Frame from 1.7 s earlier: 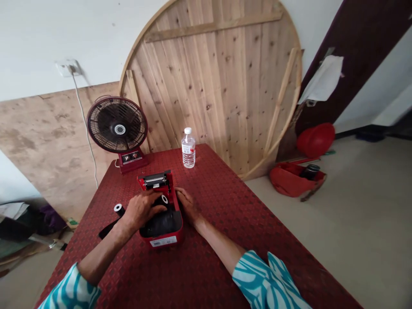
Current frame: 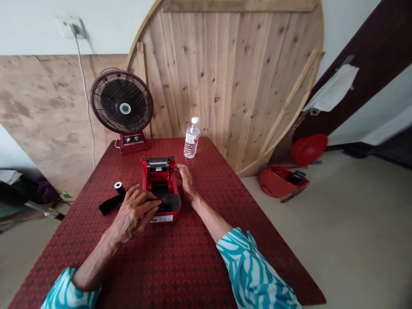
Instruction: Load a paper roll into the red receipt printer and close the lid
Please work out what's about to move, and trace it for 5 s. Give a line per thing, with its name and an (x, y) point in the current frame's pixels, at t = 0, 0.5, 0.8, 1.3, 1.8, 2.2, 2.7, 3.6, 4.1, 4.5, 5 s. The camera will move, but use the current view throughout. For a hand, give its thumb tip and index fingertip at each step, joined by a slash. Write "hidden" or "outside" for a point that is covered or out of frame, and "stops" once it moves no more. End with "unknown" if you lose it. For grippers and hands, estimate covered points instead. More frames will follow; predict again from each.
red receipt printer's hinged lid: (158, 166) (158, 181) (159, 182) (159, 182) (158, 166) stops
black paper roll with white core: (159, 186) (159, 186) (159, 186) (159, 186) (159, 186) (159, 186) (159, 186) (161, 184) (130, 167) (133, 178) (132, 177)
left hand: (155, 207)/(162, 204) (155, 211)/(161, 207) (141, 198)/(148, 191) (139, 204)/(150, 196) (143, 199)/(144, 187) (144, 199)/(145, 187) (145, 201)/(145, 188) (160, 193)/(167, 190) (130, 171)/(130, 163) (133, 178)/(132, 173) (117, 193)/(120, 183)
right hand: (181, 167)/(175, 166) (177, 173)/(175, 181) (175, 179)/(173, 178) stops

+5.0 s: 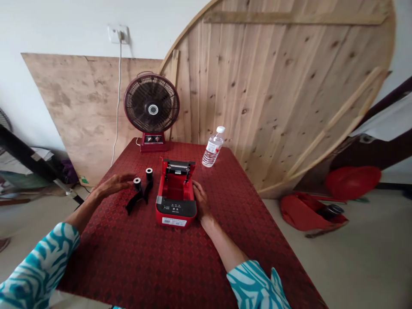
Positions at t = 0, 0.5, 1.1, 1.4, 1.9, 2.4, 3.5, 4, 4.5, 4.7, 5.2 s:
red receipt printer's hinged lid: (178, 168) (178, 168) (178, 168) (178, 168) (178, 168) (179, 167) (176, 185) (179, 166) stops
black paper roll with white core: (138, 185) (131, 176) (173, 187) (172, 188) (177, 191) stops
left hand: (134, 186)/(137, 177) (130, 180)/(132, 170) (174, 191)/(179, 186) (173, 193)/(178, 192) (171, 201)/(174, 200) (170, 213)/(175, 211) (159, 200)/(165, 196) (160, 196)/(159, 187) (160, 196)/(161, 186) (160, 196)/(160, 186) (169, 187)/(170, 184)
right hand: (193, 186)/(188, 181) (192, 185)/(188, 181) (193, 185)/(188, 179) (192, 185)/(188, 179) (193, 185)/(188, 179) (199, 175)/(192, 167) (193, 186)/(190, 179) (195, 185)/(190, 178) stops

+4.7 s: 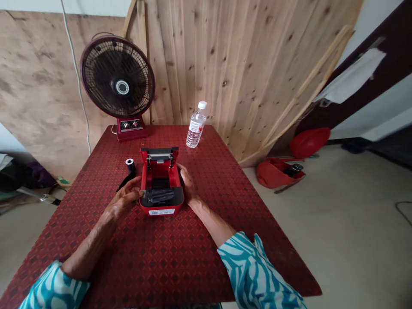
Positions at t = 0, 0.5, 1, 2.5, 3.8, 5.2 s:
black paper roll with white core: (131, 166) (131, 166) (131, 166) hidden (161, 177) (160, 182)
black paper roll with white core: (160, 183) (160, 183) (158, 176) (116, 176) stops
left hand: (143, 190)/(143, 178) (152, 179)/(153, 175) (160, 181)/(165, 179) unknown
right hand: (182, 169)/(174, 164) (181, 168)/(173, 163) (180, 168)/(173, 164) (180, 169)/(173, 164) (178, 170)/(173, 164) (187, 154)/(174, 156)

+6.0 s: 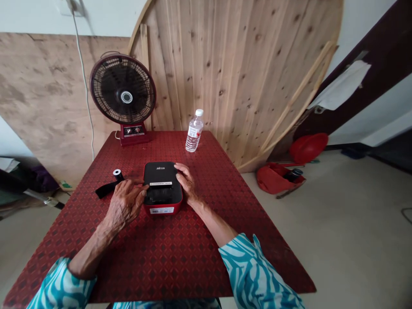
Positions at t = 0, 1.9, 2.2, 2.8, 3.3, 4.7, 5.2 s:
red receipt printer's hinged lid: (161, 174) (161, 156) stops
black paper roll with white core: hidden (161, 177) (161, 176) (132, 158) (135, 166) stops
black paper roll with white core: (118, 176) (118, 176) (118, 176) (118, 176) (118, 176) (160, 174) (160, 175)
left hand: (143, 193)/(149, 187) (161, 179)/(165, 180) (158, 183)/(164, 180) (130, 160)/(129, 154) (135, 168)/(134, 160) (162, 177)/(166, 176) (160, 178)/(163, 174)

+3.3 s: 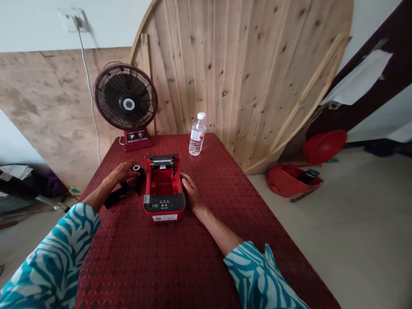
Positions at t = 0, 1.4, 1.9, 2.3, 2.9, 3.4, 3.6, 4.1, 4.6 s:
red receipt printer's hinged lid: (162, 162) (162, 162) (162, 162) (162, 162) (162, 162) (162, 162) (162, 162) (162, 172) (161, 181)
black paper roll with white core: (124, 186) (162, 180) (161, 181) (159, 184) (164, 186) (165, 187) (165, 188) stops
left hand: (138, 174)/(136, 166) (164, 183)/(169, 182) (162, 183)/(165, 179) (165, 186)/(168, 187) (165, 185)/(161, 183) (167, 196)/(166, 194) (162, 204)/(165, 203) (162, 216)/(167, 209) (144, 192)/(144, 185)

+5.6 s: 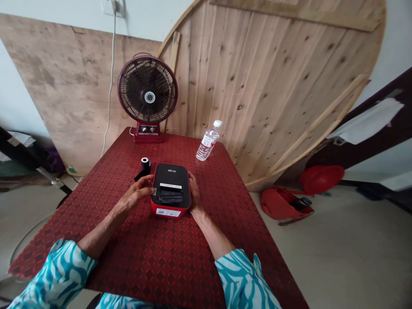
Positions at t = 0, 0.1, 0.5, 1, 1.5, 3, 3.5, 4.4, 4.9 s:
black paper roll with white core: (145, 164) (145, 164) (145, 164) (145, 164) (145, 164) (145, 164) (140, 156) (170, 179) (169, 179)
black paper roll with white core: (171, 184) (171, 184) (171, 184) (171, 184) (169, 179) (134, 168) stops
left hand: (154, 189)/(157, 176) (155, 189)/(157, 176) (155, 190)/(158, 176) (158, 184)/(161, 173) (169, 184)/(173, 184) (137, 162)/(139, 159) (141, 158)/(141, 154) (172, 178)/(174, 175) (170, 180)/(172, 182)

